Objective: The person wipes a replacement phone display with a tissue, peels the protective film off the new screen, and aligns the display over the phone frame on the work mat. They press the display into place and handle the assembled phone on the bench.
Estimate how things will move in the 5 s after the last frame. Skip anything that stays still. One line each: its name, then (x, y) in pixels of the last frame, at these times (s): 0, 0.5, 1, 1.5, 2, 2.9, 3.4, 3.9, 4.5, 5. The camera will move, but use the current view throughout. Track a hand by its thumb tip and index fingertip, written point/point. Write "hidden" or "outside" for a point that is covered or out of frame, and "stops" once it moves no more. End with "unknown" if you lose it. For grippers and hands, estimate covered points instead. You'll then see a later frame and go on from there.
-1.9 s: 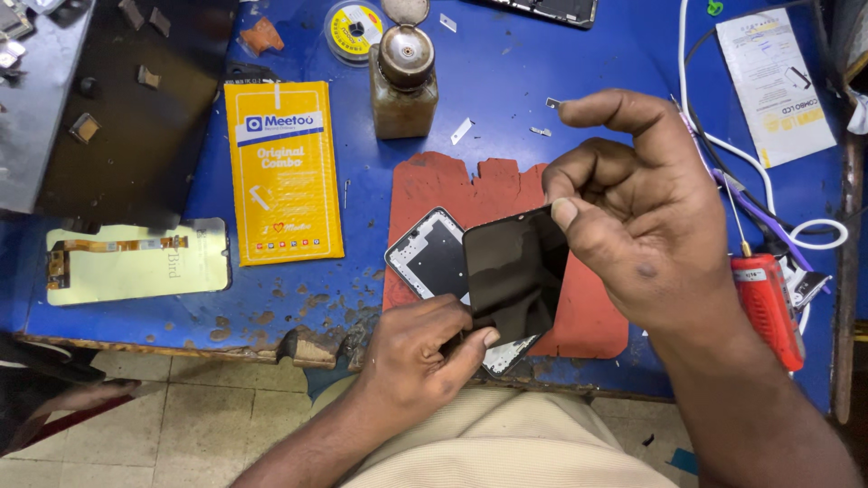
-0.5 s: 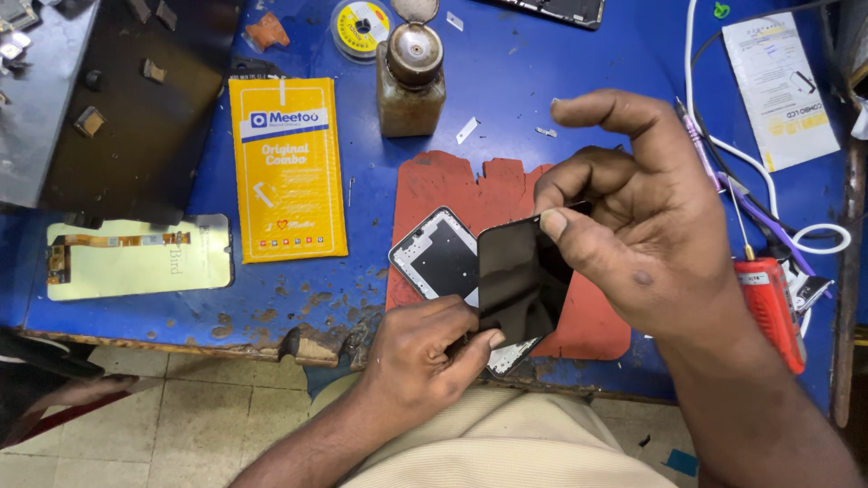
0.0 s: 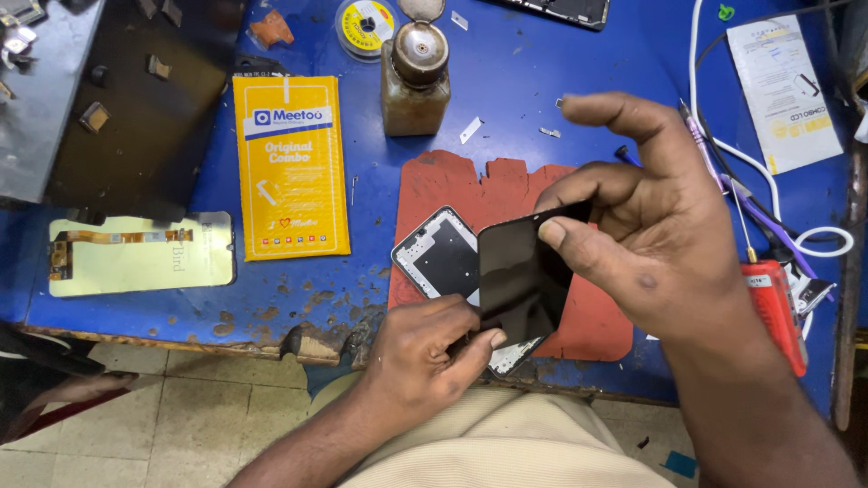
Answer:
right hand: (553, 233)/(585, 116) (541, 217)/(569, 122) (539, 224)/(566, 126) (552, 232)/(567, 117) (551, 243)/(562, 146) (542, 259)/(553, 161) (516, 277)/(531, 175) (497, 290)/(516, 174) (498, 281)/(511, 174) (498, 275)/(519, 161)

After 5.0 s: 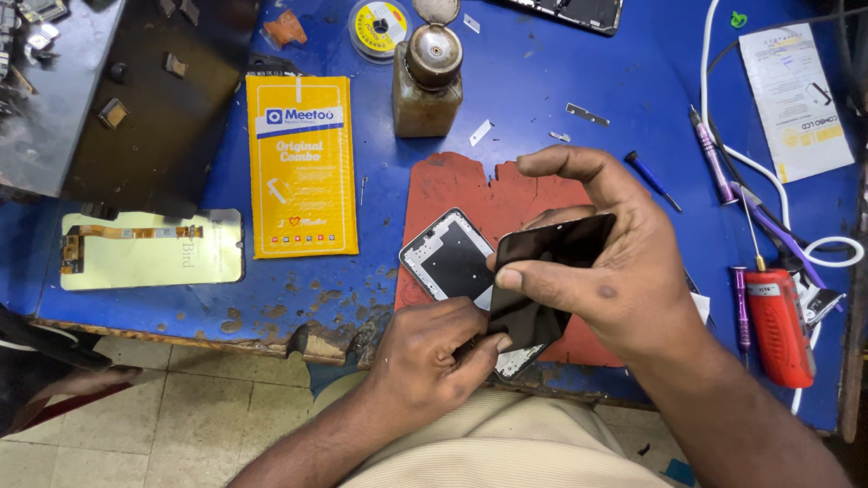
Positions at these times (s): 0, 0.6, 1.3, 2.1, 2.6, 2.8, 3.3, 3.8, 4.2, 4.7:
right hand: (506, 278)/(529, 165) (548, 254)/(574, 139) (544, 227)/(564, 127) (542, 234)/(544, 117) (533, 242)/(529, 122) (535, 246)/(526, 118) (553, 253)/(553, 144) (545, 251)/(547, 141) (541, 249)/(538, 132) (537, 269)/(533, 137)

